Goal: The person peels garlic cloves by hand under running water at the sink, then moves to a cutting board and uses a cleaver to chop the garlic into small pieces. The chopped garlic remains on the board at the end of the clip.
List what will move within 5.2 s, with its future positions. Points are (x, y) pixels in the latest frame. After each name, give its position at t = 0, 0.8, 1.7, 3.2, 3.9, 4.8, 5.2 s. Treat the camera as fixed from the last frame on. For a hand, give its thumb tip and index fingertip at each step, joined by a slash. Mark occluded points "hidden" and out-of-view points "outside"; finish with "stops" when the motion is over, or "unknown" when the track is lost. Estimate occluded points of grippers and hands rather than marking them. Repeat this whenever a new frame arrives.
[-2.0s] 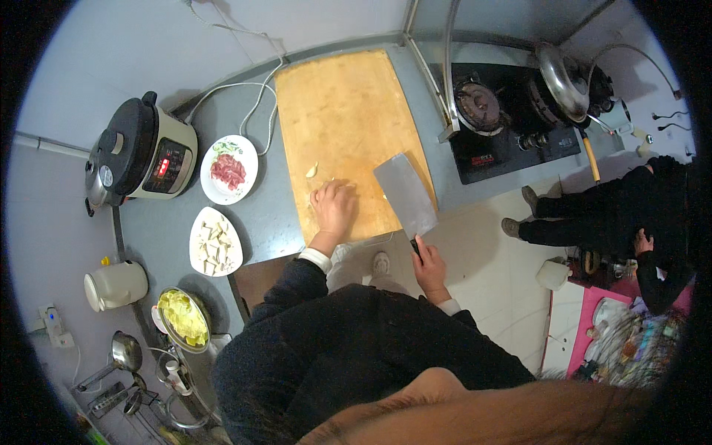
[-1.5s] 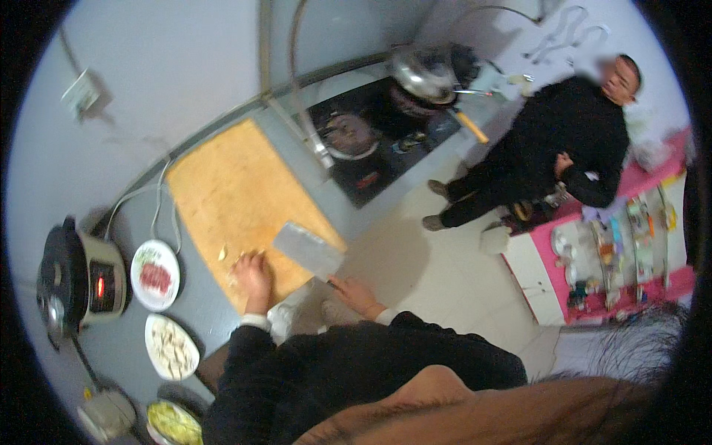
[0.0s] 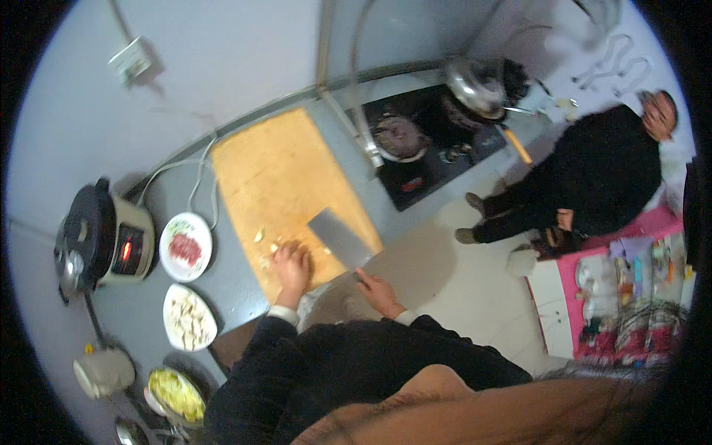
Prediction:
left hand: (305, 256)/(303, 250) (298, 255)/(298, 251) (295, 258)/(297, 253) (292, 264)/(290, 252) (301, 264)/(297, 259) (317, 262)/(312, 262) (315, 264)/(311, 265)

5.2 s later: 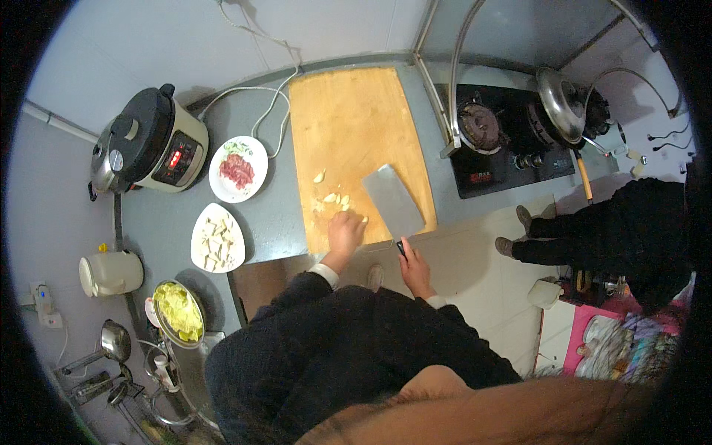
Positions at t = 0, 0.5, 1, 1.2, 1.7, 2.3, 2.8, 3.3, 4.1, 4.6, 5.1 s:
steel cleaver with black handle: (394, 204) (396, 201) (379, 214) (385, 210) (394, 206) (383, 205) (383, 209) (380, 213) (377, 211) (392, 205) (368, 215)
peeled garlic clove: (365, 219) (372, 215) (400, 194) stops
pile of garlic pieces: (336, 200) (336, 200) (336, 200) (336, 200) (336, 200) (347, 198) hidden hidden hidden (354, 209) (354, 209)
left hand: (364, 222)/(360, 222) (373, 219)/(369, 217) (345, 216)/(343, 215) (347, 215)/(345, 212) (360, 212)/(358, 207) (346, 202)/(344, 190) (336, 198)/(340, 191) (334, 200)/(340, 191) (334, 199)/(339, 191) (352, 217)/(361, 208) (335, 218)/(334, 217)
right hand: (398, 256)/(403, 237) (400, 250)/(406, 231) (392, 264)/(395, 245) (394, 263)/(397, 244) (402, 259)/(406, 239) (395, 259)/(399, 239) (397, 261)/(399, 242) (395, 264)/(396, 245) (392, 263)/(392, 244) (399, 254)/(402, 234) (384, 263)/(381, 246)

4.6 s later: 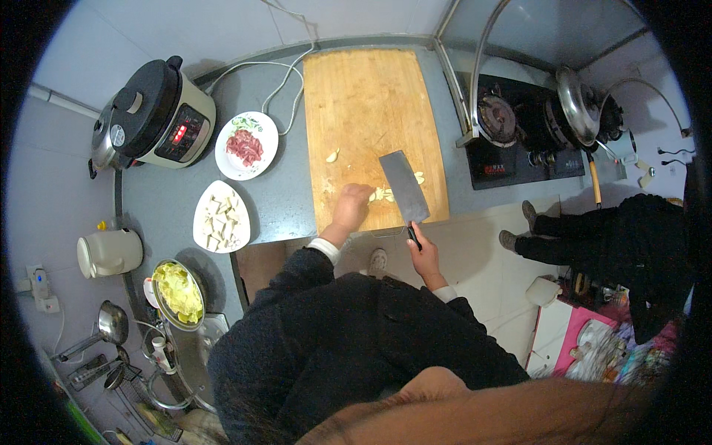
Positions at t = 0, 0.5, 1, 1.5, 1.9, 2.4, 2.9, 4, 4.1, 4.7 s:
steel cleaver with black handle: (405, 190) (379, 199) (379, 200) (391, 190) (373, 201) (377, 199) (392, 188) (371, 201) (375, 201) (364, 200)
left hand: (363, 201)/(373, 192) (345, 200)/(344, 199) (345, 195)/(341, 195) (359, 203)/(357, 203) (322, 194)/(321, 192) (343, 201)/(339, 191) (363, 202)/(357, 194) (330, 165)/(328, 159) (333, 161)/(332, 158) (318, 208)/(312, 194)
right hand: (409, 241)/(414, 221) (392, 250)/(391, 232) (394, 251)/(393, 231) (399, 243)/(402, 222) (390, 251)/(390, 232) (395, 248)/(393, 230) (400, 242)/(404, 222) (390, 253)/(388, 233) (393, 253)/(394, 233) (386, 252)/(383, 233)

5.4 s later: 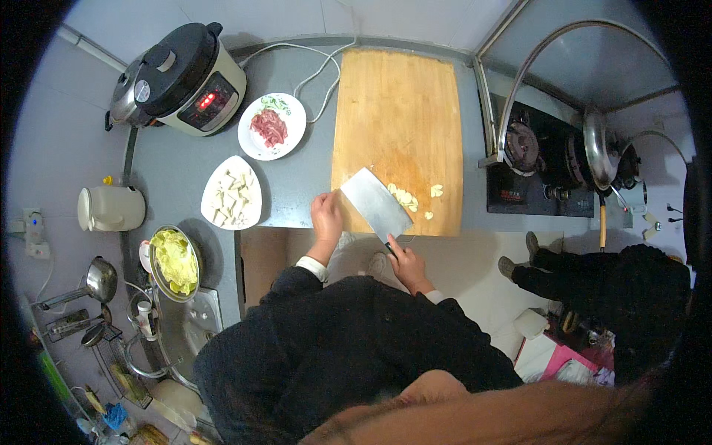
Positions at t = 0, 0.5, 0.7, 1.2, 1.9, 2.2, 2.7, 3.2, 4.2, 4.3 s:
steel cleaver with black handle: (377, 205) (414, 197) (431, 204) (432, 184) (419, 182) (413, 181) (404, 176) stops
pile of garlic pieces: (403, 198) (403, 198) (403, 198) (399, 188) (405, 183) stops
left hand: (334, 200)/(335, 190) (372, 207)/(368, 192) (371, 203)/(369, 193) (388, 204)/(385, 194) (401, 198)/(403, 188) (396, 195)/(400, 189) (402, 191)/(400, 189) (401, 191)/(399, 190) (389, 198)/(391, 195) (389, 199)/(392, 196)
right hand: (389, 257)/(390, 237) (421, 241)/(426, 239) (434, 245)/(439, 244) (443, 223)/(447, 217) (448, 212)/(445, 198) (444, 210)/(441, 206) (433, 203)/(434, 203) stops

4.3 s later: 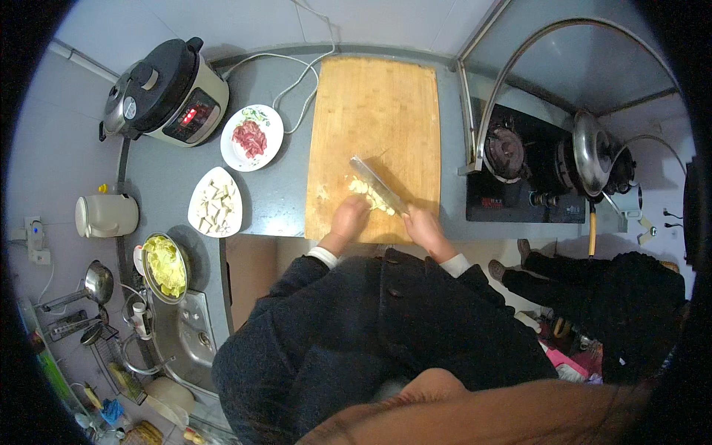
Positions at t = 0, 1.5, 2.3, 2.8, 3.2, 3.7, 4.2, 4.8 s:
steel cleaver with black handle: (378, 186) (370, 196) (370, 189) (366, 193) (389, 184) (375, 187) (363, 188) (359, 189)
left hand: (365, 208)/(368, 205) (366, 206)/(367, 204) (369, 204)/(367, 203) (367, 205)/(367, 202) (361, 185)/(369, 173) (354, 200)/(354, 194) (352, 199)/(353, 199) (349, 200)/(349, 199)
right hand: (404, 215)/(408, 214) (404, 220)/(405, 221) (402, 216)/(403, 216) (399, 219)/(400, 219) (409, 215)/(414, 217) (394, 218)/(398, 219) (388, 219)/(391, 219) (383, 217)/(386, 216)

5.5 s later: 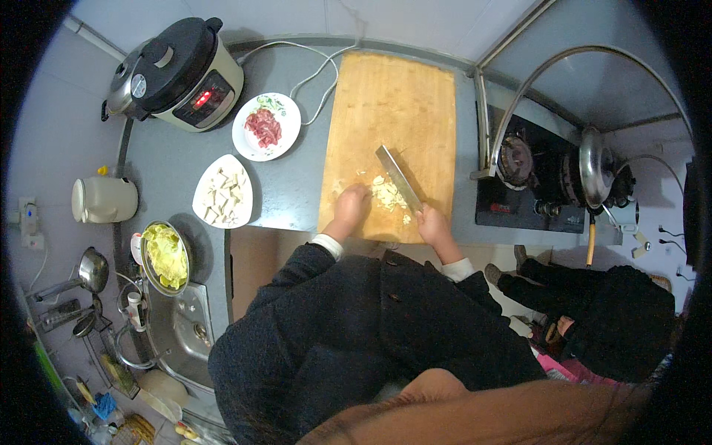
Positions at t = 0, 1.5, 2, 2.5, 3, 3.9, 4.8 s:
steel cleaver with black handle: (399, 179) (389, 183) (401, 185) (395, 182) (391, 180) (390, 205) (394, 182)
left hand: (366, 197)/(367, 194) (377, 196)/(380, 193) (378, 195)/(379, 192) (368, 199)/(366, 191) (367, 191)/(364, 189) (348, 199)/(347, 193) (357, 186)/(355, 174)

